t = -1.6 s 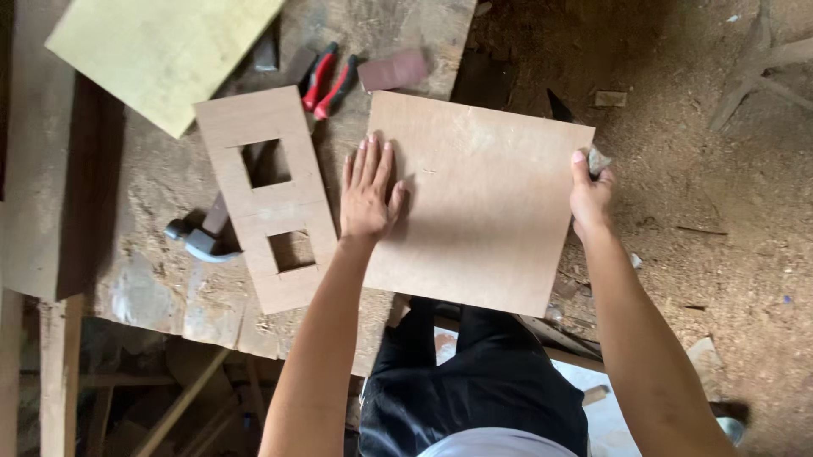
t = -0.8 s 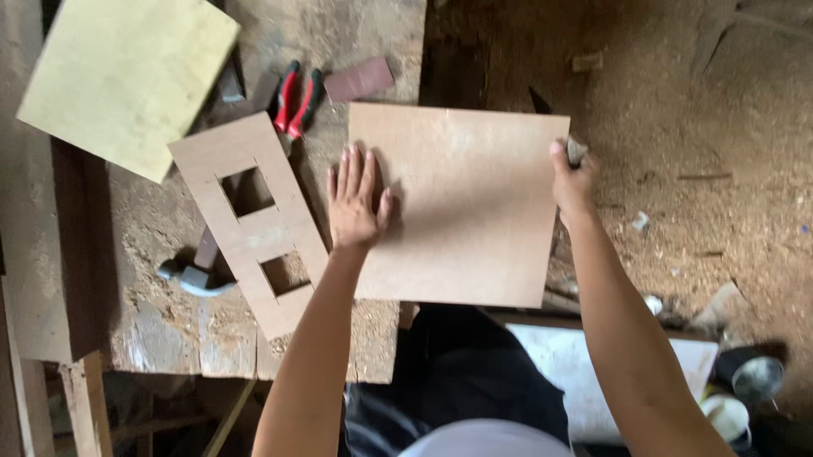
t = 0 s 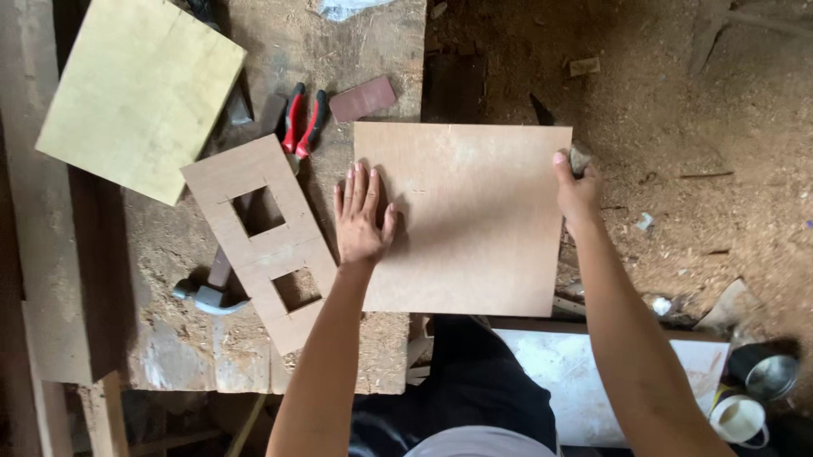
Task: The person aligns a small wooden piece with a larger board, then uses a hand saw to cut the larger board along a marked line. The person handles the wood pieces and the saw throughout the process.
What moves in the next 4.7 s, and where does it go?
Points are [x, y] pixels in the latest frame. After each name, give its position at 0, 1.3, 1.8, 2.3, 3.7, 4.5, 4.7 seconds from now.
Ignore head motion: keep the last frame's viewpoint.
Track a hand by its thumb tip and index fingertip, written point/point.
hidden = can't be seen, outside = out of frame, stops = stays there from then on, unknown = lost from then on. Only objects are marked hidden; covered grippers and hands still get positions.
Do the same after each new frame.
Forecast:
large square plywood board: [460, 218] [454, 240] [452, 236] stops
hand saw with wooden handle: [575, 155] [566, 179] [561, 168] [560, 171] [448, 198] [446, 166] [436, 178]
left hand: [390, 204]/[371, 169] [415, 194]/[389, 156] [408, 195]/[389, 152] [411, 196]/[394, 152] [412, 196]/[415, 156] [417, 204]/[411, 156] [421, 202]/[415, 153]
right hand: [556, 152]/[559, 159] [547, 178]/[549, 181] [544, 182]/[548, 198] [543, 185]/[546, 191] [441, 276]/[440, 267] [433, 215]/[431, 228] [412, 233]/[415, 253]

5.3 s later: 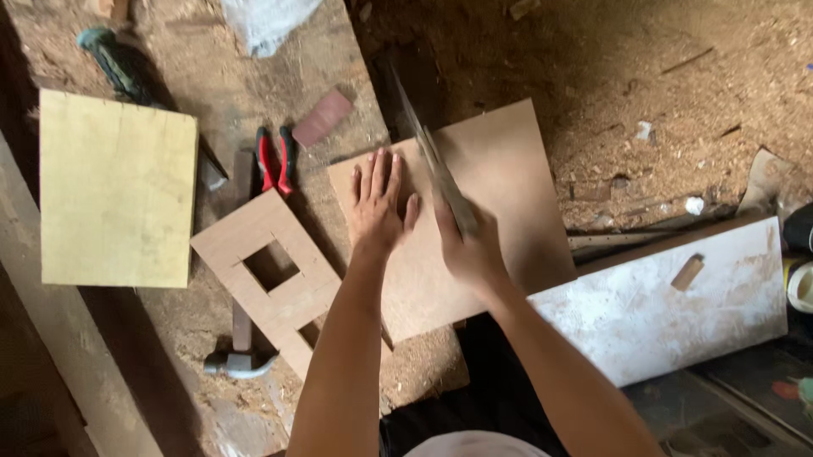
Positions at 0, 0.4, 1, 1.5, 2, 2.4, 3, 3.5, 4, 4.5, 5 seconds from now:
hand saw with wooden handle: [429, 155] [457, 228] [460, 224] [457, 242] [431, 173] [428, 168] [439, 183] [462, 244] [434, 195] [421, 152] [436, 174]
right hand: [443, 217]/[442, 219] [474, 309]/[470, 308] [474, 300]/[469, 293] [472, 329]/[467, 324] [442, 244]/[439, 251] [434, 220]/[432, 228] [452, 252]/[449, 259] [478, 333]/[469, 325] [441, 269]/[446, 295] [421, 193]/[418, 209] [446, 238]/[446, 253]

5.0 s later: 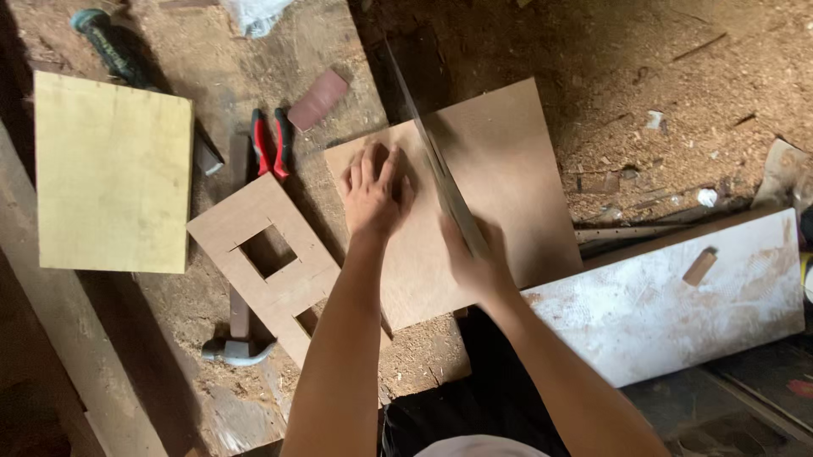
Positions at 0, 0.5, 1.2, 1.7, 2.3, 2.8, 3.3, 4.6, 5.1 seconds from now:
hand saw with wooden handle: [431, 152] [455, 217] [455, 219] [451, 202] [430, 139] [409, 128] [450, 193] [461, 248] [432, 139]
right hand: [441, 219]/[442, 235] [470, 305]/[469, 312] [471, 305]/[476, 320] [473, 288]/[469, 288] [445, 211]/[446, 227] [410, 196]/[411, 214] [466, 269]/[468, 294] [480, 337]/[484, 353] [450, 216]/[438, 220]

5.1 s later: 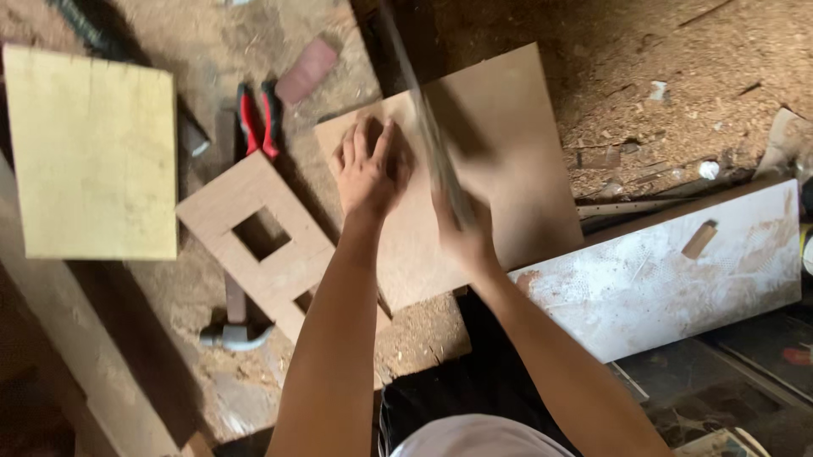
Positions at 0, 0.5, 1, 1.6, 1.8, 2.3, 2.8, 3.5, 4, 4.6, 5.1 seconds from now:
hand saw with wooden handle: [424, 114] [428, 133] [469, 236] [446, 213] [445, 202] [449, 221] [421, 124] [423, 120] [433, 148] [445, 200] [454, 207]
right hand: [446, 195]/[433, 201] [444, 212]/[448, 232] [486, 326]/[486, 337] [463, 302]/[472, 322] [466, 288]/[468, 304] [468, 312]/[475, 333] [425, 186]/[419, 204] [437, 198]/[438, 218] [448, 229]/[453, 252] [457, 275]/[459, 296] [470, 294]/[475, 318]

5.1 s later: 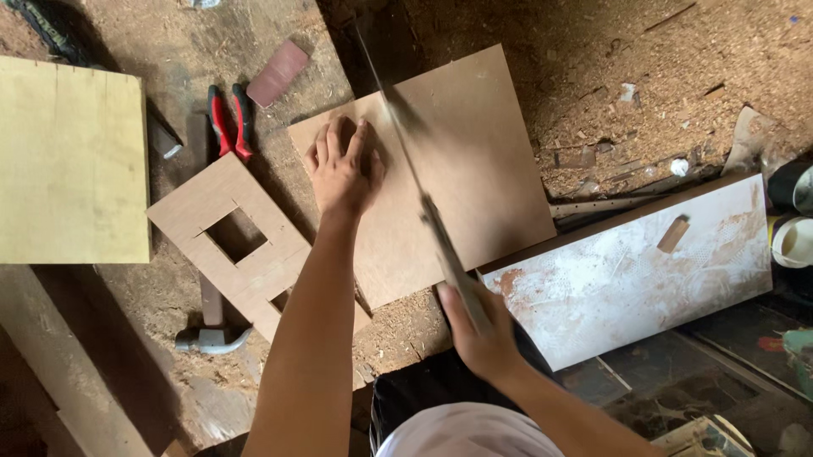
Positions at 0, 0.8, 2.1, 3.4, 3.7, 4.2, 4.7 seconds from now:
hand saw with wooden handle: [424, 201] [441, 221] [426, 199] [400, 139] [449, 228] [415, 194] [395, 107]
right hand: [441, 285]/[448, 309] [463, 316]/[461, 320] [444, 280]/[445, 287] [415, 222]/[418, 237] [472, 317]/[470, 323] [437, 274]/[440, 287] [412, 171]/[417, 197]

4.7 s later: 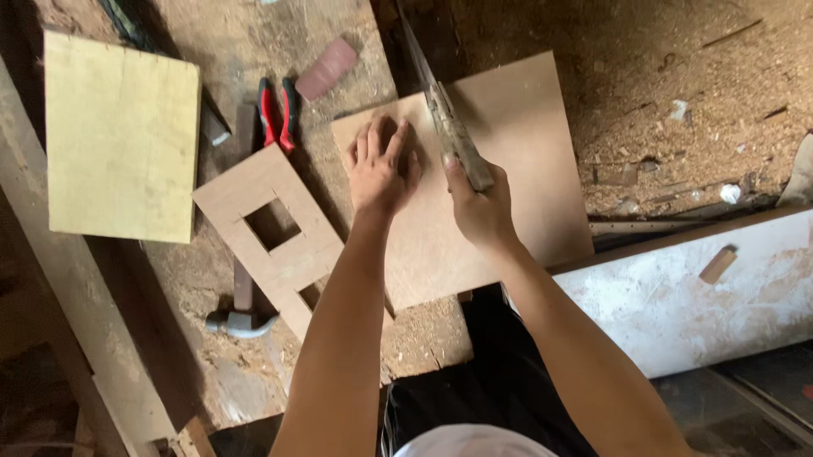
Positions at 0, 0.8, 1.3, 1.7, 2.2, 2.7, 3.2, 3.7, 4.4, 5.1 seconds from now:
hand saw with wooden handle: [440, 104] [455, 226] [465, 166] [448, 146] [425, 96] [438, 135] [463, 210] [439, 149] [445, 161] [447, 147]
right hand: [451, 170]/[452, 196] [458, 328]/[463, 349] [482, 242]/[473, 230] [456, 217]/[461, 226] [428, 145]/[428, 150] [440, 199]/[443, 204] [487, 311]/[488, 310] [445, 223]/[453, 256] [454, 242]/[455, 260] [460, 232]/[455, 238]

